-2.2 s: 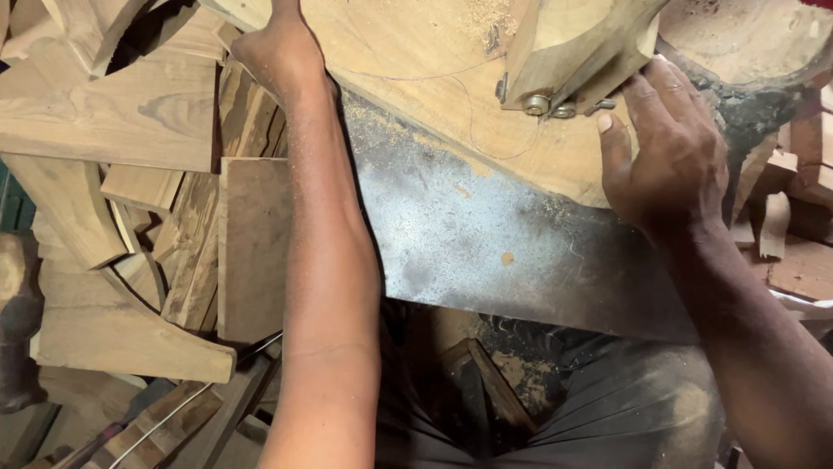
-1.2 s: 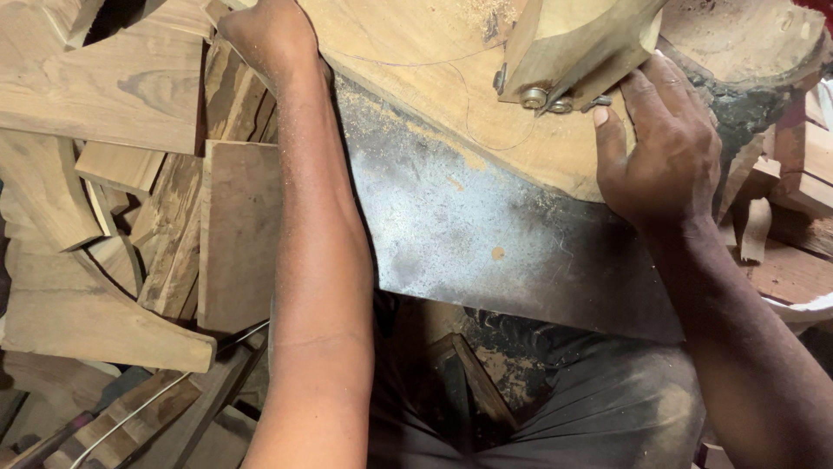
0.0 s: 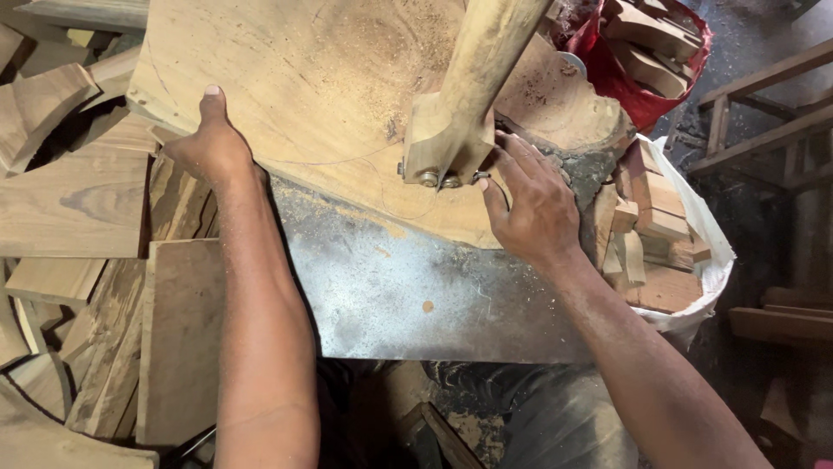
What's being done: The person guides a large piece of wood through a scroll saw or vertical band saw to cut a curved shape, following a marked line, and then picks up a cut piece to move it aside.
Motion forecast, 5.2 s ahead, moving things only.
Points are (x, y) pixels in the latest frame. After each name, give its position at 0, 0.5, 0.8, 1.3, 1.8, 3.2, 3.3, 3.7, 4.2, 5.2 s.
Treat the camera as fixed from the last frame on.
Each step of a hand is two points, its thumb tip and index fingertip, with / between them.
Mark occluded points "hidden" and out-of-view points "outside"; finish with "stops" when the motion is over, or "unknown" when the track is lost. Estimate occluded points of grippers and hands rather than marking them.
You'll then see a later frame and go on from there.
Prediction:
large wood slab with marked curves: (371, 85) (375, 86) (376, 87) (379, 84) (386, 76) (390, 77) (389, 79) (383, 82) (387, 69) (381, 98)
left hand: (212, 93)/(177, 123) (214, 96)/(183, 122) (217, 98)/(185, 123) (220, 102)/(185, 130) (347, 120)/(322, 102) (380, 109)/(325, 71) stops
right hand: (488, 181)/(492, 139) (490, 183)/(493, 140) (490, 183)/(493, 141) (492, 181)/(496, 139) (494, 183)/(500, 143) (512, 301)/(519, 282) (512, 298)/(516, 279) (530, 192)/(538, 171) (493, 177)/(511, 138) (496, 172)/(513, 139)

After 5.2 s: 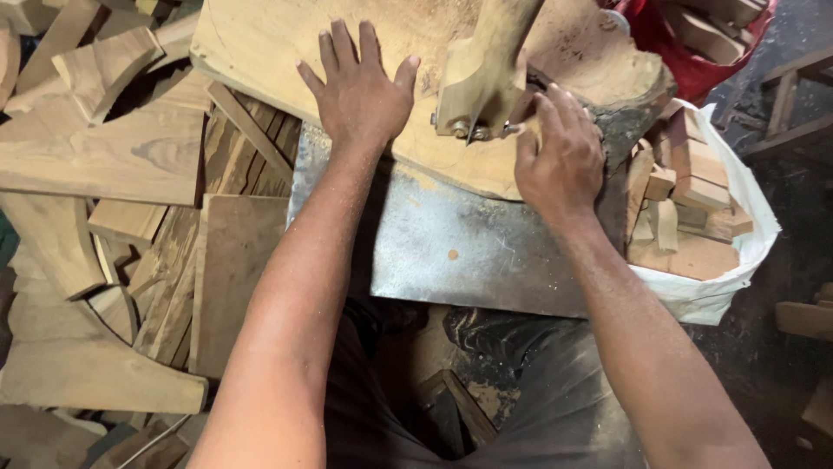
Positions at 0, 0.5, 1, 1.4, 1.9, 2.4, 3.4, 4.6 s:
large wood slab with marked curves: (416, 55) (418, 67) (416, 72) (412, 66) (417, 31) (414, 29) (408, 57) (409, 58)
left hand: (410, 62)/(360, 23) (411, 62)/(358, 19) (409, 63)/(356, 22) (381, 54)/(328, 19) (264, 50)/(254, 71) (271, 56)/(264, 62) (268, 54)/(262, 70) (259, 66)/(265, 73)
right hand: (525, 132)/(545, 99) (543, 129)/(547, 101) (544, 130)/(547, 98) (537, 130)/(548, 93) (531, 132)/(545, 92) (529, 130)/(544, 94) (532, 129)/(543, 89) (535, 125)/(543, 85)

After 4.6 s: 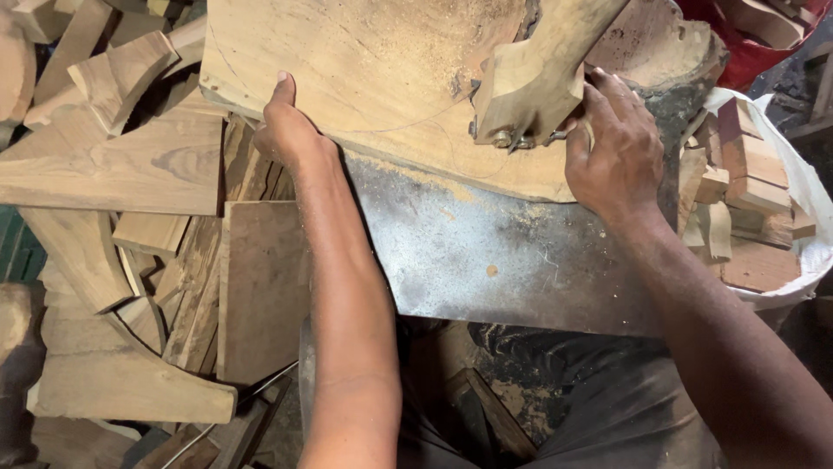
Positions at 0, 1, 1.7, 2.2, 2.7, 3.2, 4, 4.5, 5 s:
large wood slab with marked curves: (442, 59) (433, 66) (433, 69) (431, 73) (432, 72) (429, 72) (428, 79) (426, 75) (421, 74)
left hand: (284, 72)/(290, 78) (276, 86)/(282, 102) (273, 84)/(283, 93) (272, 86)/(280, 97) (270, 89)/(283, 92) (270, 97)/(282, 99) (255, 105)/(276, 114) (258, 109)/(281, 111) (254, 111)/(276, 112)

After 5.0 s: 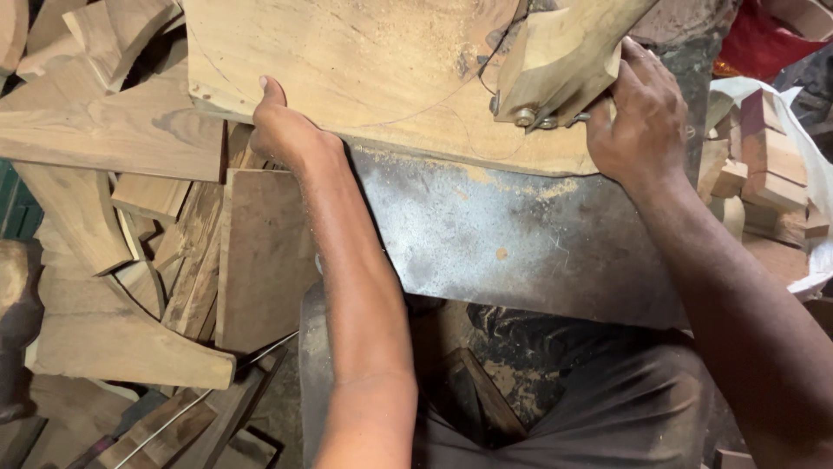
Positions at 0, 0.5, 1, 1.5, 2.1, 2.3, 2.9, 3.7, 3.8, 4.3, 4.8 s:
large wood slab with marked curves: (440, 44) (444, 40) (443, 41) (440, 40) (439, 43) (438, 38) (435, 46) (432, 29) (436, 23) (432, 24) (425, 35)
left hand: (262, 73)/(285, 76) (267, 79)/(289, 81) (267, 84)/(285, 88) (276, 101)/(275, 98) (280, 106)/(268, 100) (279, 99)/(270, 90) (276, 107)/(271, 100) (284, 123)/(275, 119) (283, 125)/(272, 121) (286, 136)/(267, 129) (282, 144)/(275, 138)
right hand: (608, 97)/(611, 51) (610, 93)/(609, 58) (605, 86)/(606, 51) (603, 79)/(603, 48) (603, 81)/(606, 44) (615, 92)/(600, 48) (621, 73)/(617, 55) (615, 80)/(612, 49) (610, 70)/(612, 44) (599, 77)/(609, 37) (590, 71)/(612, 26)

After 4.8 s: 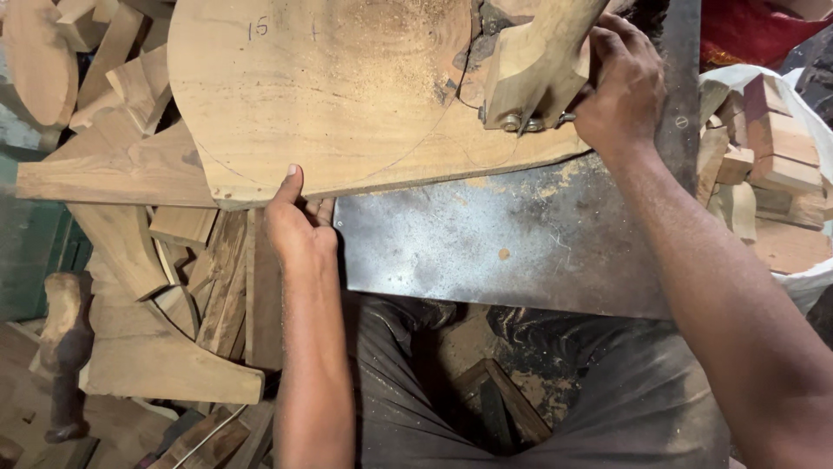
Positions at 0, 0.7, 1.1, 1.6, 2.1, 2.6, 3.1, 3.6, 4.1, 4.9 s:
large wood slab with marked curves: (416, 59) (411, 66) (407, 71) (404, 78) (400, 76) (400, 77) (396, 83) (393, 88) (393, 92) (390, 95)
left hand: (294, 169)/(289, 164) (298, 180)/(295, 178) (299, 184)/(292, 179) (302, 198)/(294, 197) (245, 206)/(251, 200) (234, 123)/(224, 143) (233, 130)/(219, 146) (233, 132)/(215, 156) (231, 133)/(219, 147) (224, 144)/(200, 176)
right hand: (578, 75)/(594, 30) (575, 75)/(596, 30) (576, 78)/(596, 34) (580, 73)/(592, 15) (586, 87)/(598, 13) (587, 87)/outside (586, 79)/(613, 5) (577, 67)/(618, 22) (577, 50)/(602, 19) (576, 52)/(600, 19)

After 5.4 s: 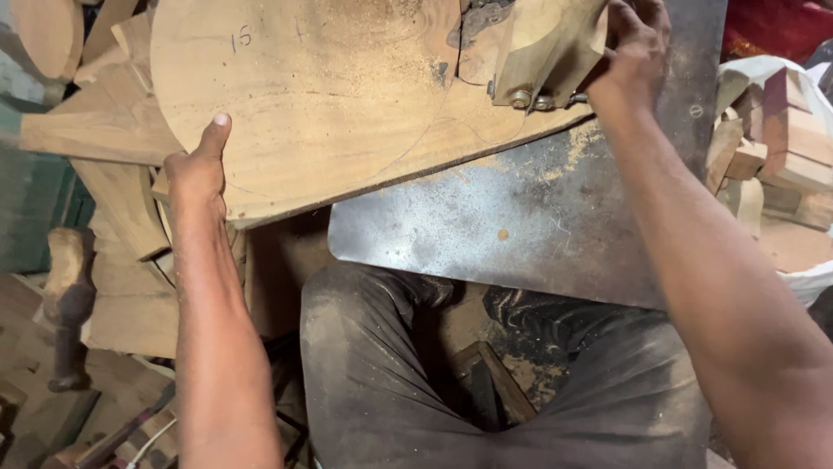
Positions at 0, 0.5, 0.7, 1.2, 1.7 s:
left hand: (226, 107)/(209, 128) (227, 117)/(204, 125) (226, 119)/(206, 122) (226, 125)/(211, 138) (224, 126)/(214, 133)
right hand: (609, 17)/outside (630, 17)/outside (639, 13)/outside (631, 13)/outside (615, 6)/(618, 1)

